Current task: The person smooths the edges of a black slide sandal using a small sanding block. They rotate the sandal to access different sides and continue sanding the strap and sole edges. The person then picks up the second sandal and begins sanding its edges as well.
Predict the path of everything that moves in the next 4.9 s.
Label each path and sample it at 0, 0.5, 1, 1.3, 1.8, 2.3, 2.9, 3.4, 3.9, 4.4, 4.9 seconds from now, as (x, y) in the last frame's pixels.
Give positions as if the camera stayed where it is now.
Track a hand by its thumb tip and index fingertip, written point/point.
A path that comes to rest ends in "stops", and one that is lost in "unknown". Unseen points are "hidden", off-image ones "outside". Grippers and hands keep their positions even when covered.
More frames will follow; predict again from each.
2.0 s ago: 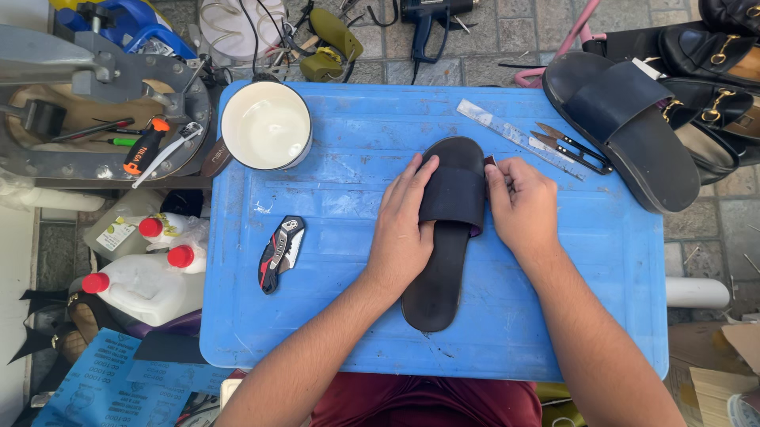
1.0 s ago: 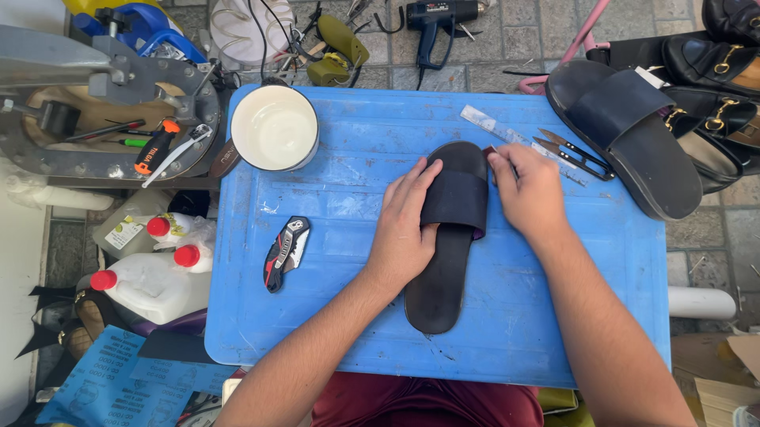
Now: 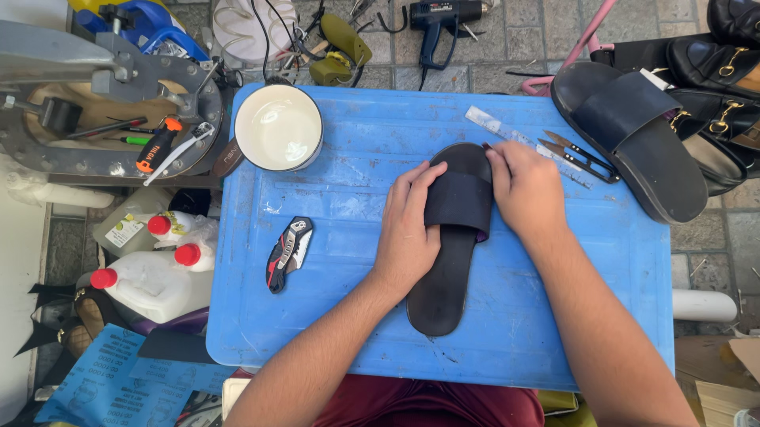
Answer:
black slide sandal: (451, 236) (452, 234) (452, 233) (450, 226) (443, 190) (442, 188) (453, 148) stops
small reddish-brown sanding block: (488, 151) (488, 146) (532, 194) (536, 200) (554, 183) (540, 183) (512, 209) (511, 221) (516, 228) stops
left hand: (429, 218)/(444, 162) (428, 219)/(444, 164) (434, 209)/(445, 164) (447, 200)/(467, 164) (437, 150)/(437, 123) (451, 224)/(442, 204) (466, 117)/(471, 111) (471, 142)/(465, 128) stops
right hand: (491, 153)/(494, 151) (491, 148)/(495, 148) (535, 174)/(526, 180) (540, 179)/(530, 193) (571, 162)/(550, 173) (551, 167)/(546, 174) (515, 200)/(504, 200) (513, 217)/(506, 213) (515, 222)/(510, 224) (514, 222)/(513, 232) (510, 219)/(512, 230)

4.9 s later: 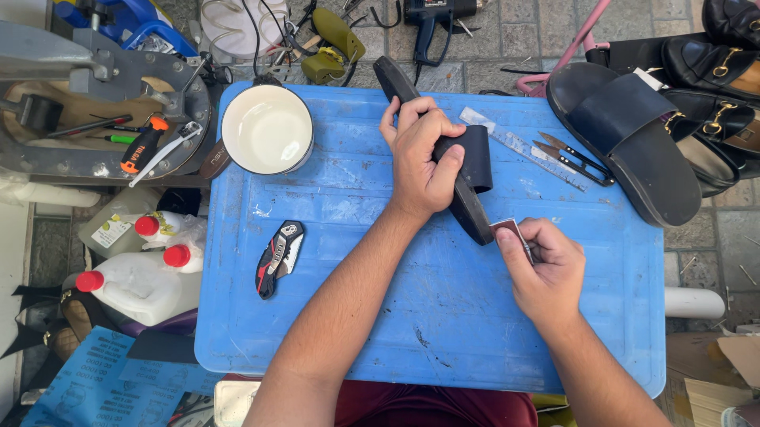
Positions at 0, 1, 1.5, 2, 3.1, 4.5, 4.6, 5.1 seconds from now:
small reddish-brown sanding block: (511, 236) (513, 242) (510, 246) (513, 252) (519, 239) (503, 215) stops
right hand: (503, 227)/(505, 237) (502, 231)/(504, 240) (501, 238)/(507, 250) (516, 248)/(515, 235) (501, 228)/(499, 232) (489, 205)/(491, 214) (495, 220)/(495, 225) (492, 215)/(494, 222)

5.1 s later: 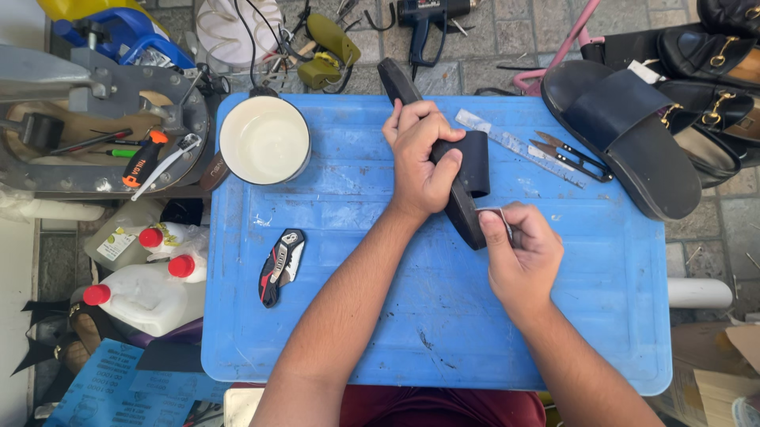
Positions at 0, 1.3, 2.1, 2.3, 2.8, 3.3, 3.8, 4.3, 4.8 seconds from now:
black slide sandal: (444, 154) (445, 156) (444, 157) (444, 157) (442, 156) (443, 156) (465, 131) (458, 131) (452, 130)
small reddish-brown sanding block: (500, 222) (493, 211) (509, 250) (514, 236) (509, 222) (500, 219) (511, 224) (523, 229) (516, 229)
left hand: (459, 159)/(456, 142) (455, 160)/(455, 143) (454, 160)/(455, 141) (454, 161)/(454, 142) (455, 160)/(453, 141) (454, 157)/(454, 139) (433, 118)/(434, 109) (423, 136)/(418, 117) (428, 170)/(422, 164)
right hand: (488, 218)/(490, 225) (476, 202)/(483, 214) (507, 245)/(507, 237) (498, 227)/(496, 215) (483, 213)/(478, 213) (480, 209)/(482, 213) (554, 177)/(556, 183) (532, 187)/(507, 172) (525, 189)/(501, 174)

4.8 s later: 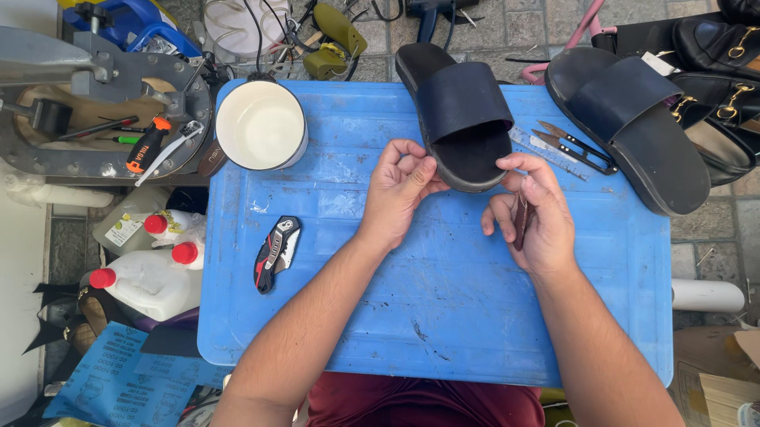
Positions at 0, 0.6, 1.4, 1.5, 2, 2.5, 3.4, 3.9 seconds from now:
small reddish-brown sanding block: (520, 221) (507, 201) (498, 206) (491, 204) (475, 206) (495, 203) (497, 199) (469, 204)
left hand: (431, 157)/(426, 152) (461, 204)/(473, 169) (458, 208)/(468, 176) (458, 208)/(469, 176) (459, 207)/(470, 176) (461, 207)/(472, 176) (465, 205)/(472, 173) (465, 202)/(475, 171)
right hand: (530, 179)/(506, 164) (525, 177)/(509, 169) (482, 207)/(488, 196) (475, 207)/(479, 196) (471, 209)/(477, 200) (481, 203)/(488, 195) (485, 197)/(494, 188) (468, 208)/(473, 198)

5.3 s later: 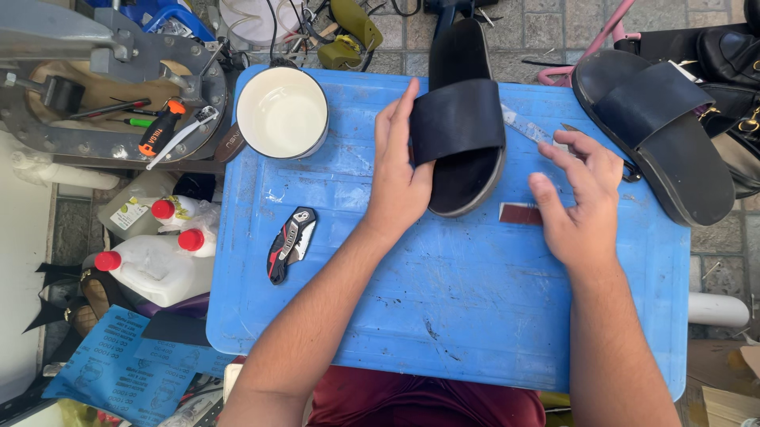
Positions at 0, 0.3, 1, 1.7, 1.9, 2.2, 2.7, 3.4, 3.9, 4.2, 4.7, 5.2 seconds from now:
black slide sandal: (460, 119) (496, 142) (475, 135) (466, 138) (464, 140) (463, 145) (464, 160) (458, 162) (536, 163) (535, 146) (476, 155) (471, 158)
small reddish-brown sanding block: (520, 215) (490, 304) stops
left hand: (434, 155)/(412, 88) (472, 185)/(438, 118) (485, 223)/(468, 153) (488, 219)/(472, 175) (488, 218)/(474, 172) (487, 215)/(471, 182) (480, 205)/(465, 191) (453, 176)/(454, 188) (531, 215)/(527, 187) (498, 210)/(456, 185) (459, 195)/(410, 88) (467, 188)/(408, 98)
right hand: (532, 180)/(541, 150) (520, 234)/(536, 142) (494, 234)/(501, 168) (507, 223)/(504, 172) (509, 217)/(508, 171) (512, 210)/(515, 169) (521, 201)/(518, 166) (505, 198)/(512, 168) (591, 205)/(597, 180) (600, 198)/(588, 155) (564, 187)/(539, 149) (557, 185)/(515, 167)

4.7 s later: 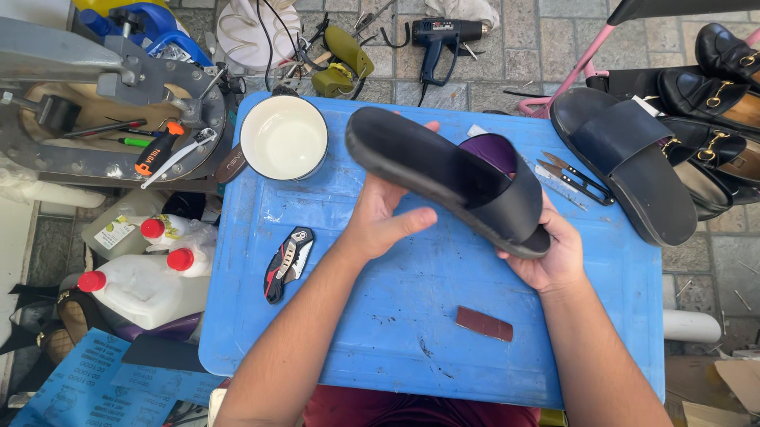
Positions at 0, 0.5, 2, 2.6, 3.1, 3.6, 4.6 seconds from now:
small reddish-brown sanding block: (484, 324) (484, 324) (482, 311) (474, 205) (466, 199) (467, 196) (461, 206)
left hand: (443, 219)/(396, 120) (450, 212)/(395, 129) (443, 207)/(426, 187) (457, 231)/(443, 207) stops
right hand: (538, 212)/(515, 176) (531, 209)/(493, 193) (477, 336)/(473, 300) (488, 206)/(482, 208) (473, 208)/(468, 212) (473, 206)/(470, 211) (469, 210)/(466, 216)

